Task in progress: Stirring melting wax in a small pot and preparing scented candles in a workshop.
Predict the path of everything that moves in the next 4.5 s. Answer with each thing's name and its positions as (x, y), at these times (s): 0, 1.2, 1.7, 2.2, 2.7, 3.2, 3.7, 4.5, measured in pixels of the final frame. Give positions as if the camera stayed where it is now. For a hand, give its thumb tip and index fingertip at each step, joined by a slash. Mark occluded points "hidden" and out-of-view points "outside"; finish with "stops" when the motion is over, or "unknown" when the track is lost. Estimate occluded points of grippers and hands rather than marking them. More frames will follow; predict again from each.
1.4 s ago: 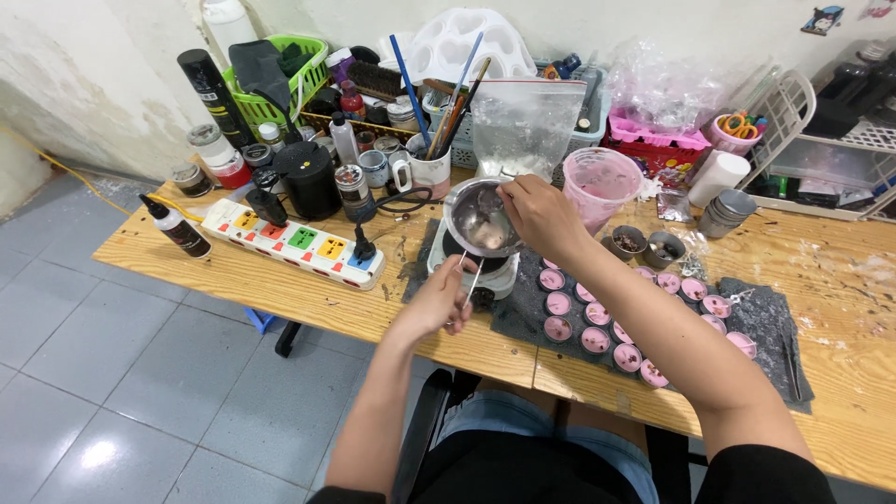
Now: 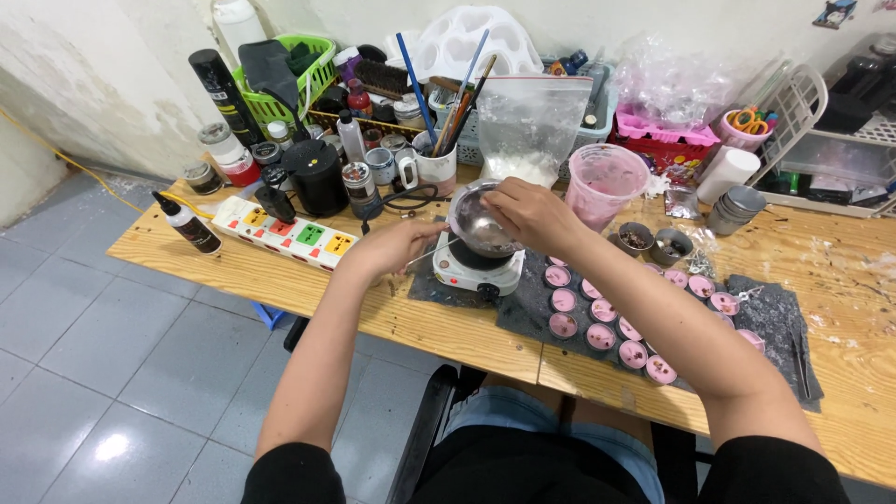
small wooden stirring stick: hidden (505, 211) (505, 238) (509, 222) (506, 217) (506, 218) (517, 225) hidden
left hand: (424, 242)/(449, 226) (419, 238)/(448, 224) (416, 237)/(446, 222) (428, 240)/(445, 225) (473, 261)/(505, 272) (493, 257)/(519, 282) (502, 258)/(533, 278) (514, 260)/(546, 280)
right hand: (487, 210)/(488, 202) (520, 216)/(516, 207) (521, 243)/(516, 238) (526, 222)/(517, 220) (521, 214)/(517, 211) (544, 219)/(508, 211) (554, 229)/(526, 220) (556, 243)/(536, 230)

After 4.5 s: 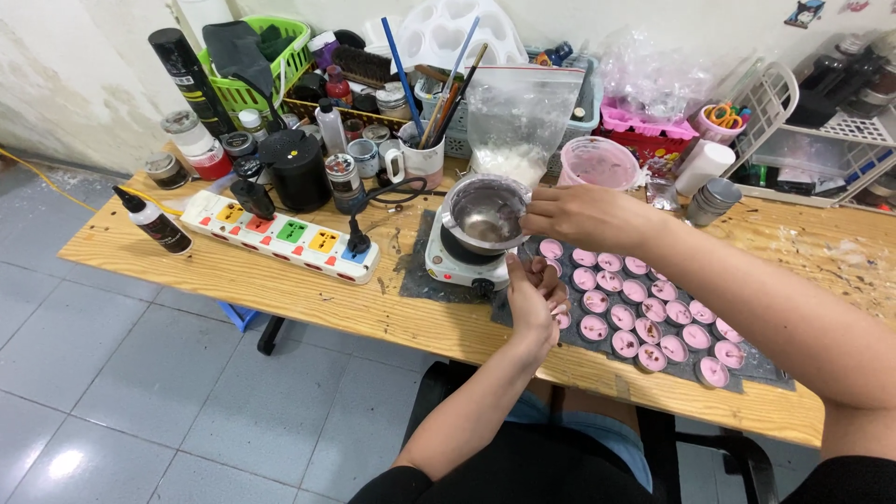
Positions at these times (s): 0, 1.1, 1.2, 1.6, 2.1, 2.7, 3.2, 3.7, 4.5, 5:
small wooden stirring stick: hidden (500, 204) (499, 204) (495, 206) (491, 209) (499, 206) (505, 204) (520, 213) (552, 200) (798, 262)
left hand: (507, 254)/(541, 274) (512, 252)/(545, 270) (510, 251)/(543, 272) (505, 251)/(537, 272) (500, 251)/(533, 272) (501, 252)/(536, 270) (498, 250)/(531, 270) (495, 252)/(528, 261) stops
right hand: (552, 237)/(533, 224) (503, 194)/(504, 187) (494, 201)/(492, 195) (497, 193)/(498, 185) (505, 214)/(495, 205) (508, 194)/(515, 192) (517, 195)/(512, 191) (524, 211)/(530, 208) (553, 207)/(553, 188) (792, 267)/(800, 260)

